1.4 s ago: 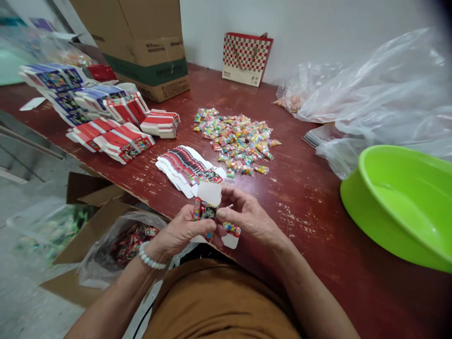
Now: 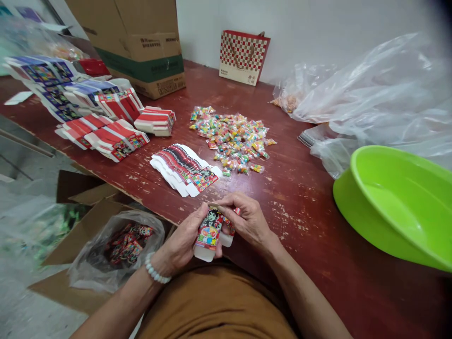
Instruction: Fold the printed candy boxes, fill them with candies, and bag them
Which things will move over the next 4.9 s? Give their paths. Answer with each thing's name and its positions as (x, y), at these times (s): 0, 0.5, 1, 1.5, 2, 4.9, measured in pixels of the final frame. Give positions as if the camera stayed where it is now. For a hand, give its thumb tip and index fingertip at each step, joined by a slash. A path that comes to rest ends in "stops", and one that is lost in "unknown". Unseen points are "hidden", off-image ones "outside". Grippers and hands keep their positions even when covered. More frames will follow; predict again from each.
printed candy box: (209, 233) (210, 227) (210, 227) (200, 256) hidden (183, 240)
left hand: (210, 201)/(222, 213) (207, 196)/(226, 212) (211, 197)/(226, 200) (199, 238)/(201, 234) unknown
right hand: (218, 210)/(212, 209) (213, 205)/(214, 205) (215, 209)/(212, 215) (258, 165)/(258, 163) (253, 174)/(254, 176) (197, 220)/(196, 222)

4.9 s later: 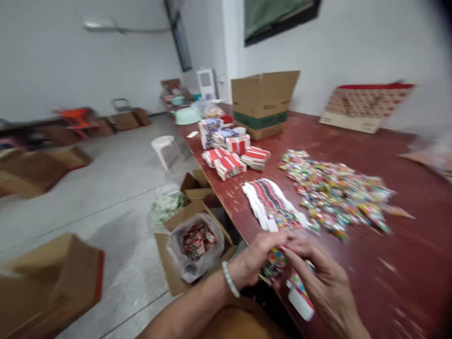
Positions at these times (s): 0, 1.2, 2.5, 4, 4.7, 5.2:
printed candy box: (300, 285) (310, 283) (280, 276) (295, 259) (294, 275) (290, 278)
left hand: (289, 239)/(305, 244) (254, 231)/(254, 219) (282, 290)/(278, 279) (307, 266)/(289, 231) (308, 264)/(301, 251) (308, 251)/(321, 277)
right hand: (292, 254)/(289, 255) (311, 279)/(327, 262) (305, 261)/(298, 264) (316, 257)/(319, 243) (317, 263)/(317, 252) (317, 265)/(317, 270)

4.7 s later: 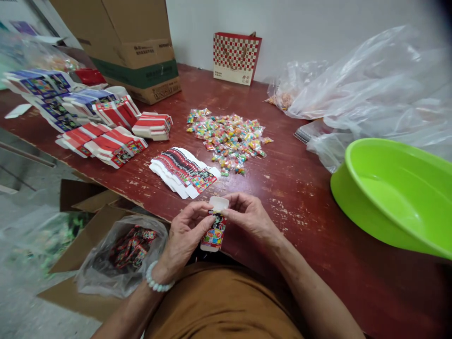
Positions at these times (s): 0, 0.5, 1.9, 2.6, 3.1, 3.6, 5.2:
printed candy box: (214, 229) (213, 233) (181, 268) (202, 232) (204, 232) (205, 227) (195, 236)
small candy packet: (239, 170) (239, 170) (248, 174) hidden hidden hidden hidden
left hand: (215, 217)/(210, 208) (214, 206)/(230, 217) (178, 273)/(183, 263) (208, 238)/(217, 224) (211, 211)/(218, 219) (211, 209)/(220, 212) (198, 210)/(208, 204)
right hand: (220, 212)/(220, 202) (220, 214)/(223, 216) (246, 176)/(247, 179) (215, 213)/(213, 219) (206, 220)/(212, 199) (205, 218)/(208, 204) (193, 233)/(193, 221)

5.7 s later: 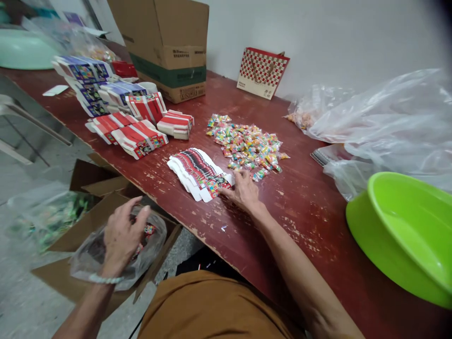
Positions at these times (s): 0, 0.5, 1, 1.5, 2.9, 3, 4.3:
printed candy box: (218, 185) (216, 186) (219, 225) (220, 223) (218, 238) (220, 233) (185, 273)
left hand: (148, 206)/(145, 198) (206, 193)/(206, 187) (229, 249)/(237, 241) (238, 234)/(234, 234) (221, 208)/(230, 219) (219, 204)/(231, 224) (186, 270)/(191, 259)
right hand: (222, 187)/(231, 174) (232, 182)/(234, 185) (227, 203)/(225, 203) (229, 220)/(220, 210) unknown

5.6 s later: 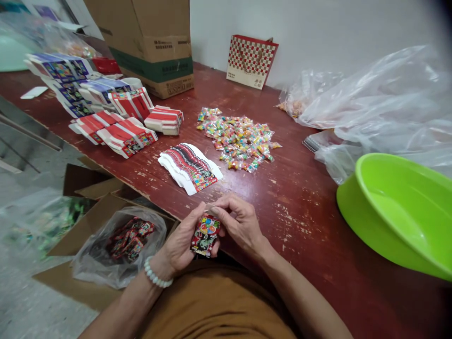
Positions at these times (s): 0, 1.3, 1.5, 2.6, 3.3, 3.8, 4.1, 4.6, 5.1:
printed candy box: (204, 181) (204, 181) (203, 182) (205, 180) (206, 211) (215, 205) (215, 217) (212, 221) (211, 219)
left hand: (209, 204)/(218, 217) (105, 196)/(111, 183) (170, 189)/(167, 178) (197, 187)/(189, 173) (220, 221)/(221, 221) (218, 207)/(201, 184) (217, 207)/(212, 195) (216, 201)/(219, 199) (208, 192)/(226, 206)
right hand: (212, 212)/(209, 213) (218, 193)/(220, 185) (215, 180)/(218, 174) (220, 172)/(222, 175) (220, 193)/(213, 187) (220, 196)/(225, 184) (221, 197)/(221, 198) (220, 202)/(221, 204) (213, 197)/(214, 200)

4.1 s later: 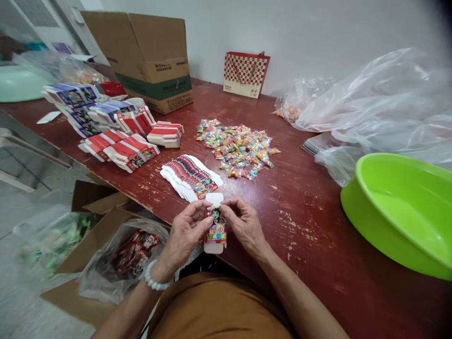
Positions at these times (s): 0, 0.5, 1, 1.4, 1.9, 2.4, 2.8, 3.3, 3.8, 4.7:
printed candy box: (215, 228) (213, 232) (211, 230) (210, 231) (186, 281) (202, 236) (208, 230) (208, 239) (204, 240) hidden
small candy packet: hidden (231, 172) (231, 172) (231, 172) (234, 176) (210, 220) (213, 221) hidden hidden hidden
left hand: (216, 217)/(212, 206) (215, 211)/(219, 209) (208, 203)/(227, 215) (214, 212)/(217, 207) (184, 287)/(193, 267) (210, 238)/(215, 226) (215, 238)/(219, 227) (216, 217)/(221, 218) (200, 204)/(223, 206) (140, 220)/(140, 205)
right hand: (220, 208)/(221, 208) (220, 212)/(221, 214) (213, 208)/(214, 210) (217, 199)/(214, 203) (233, 179)/(233, 175) (220, 222)/(207, 219) (219, 217)/(220, 197) (211, 227)/(212, 211) (208, 220)/(209, 223) (212, 187)/(222, 179)

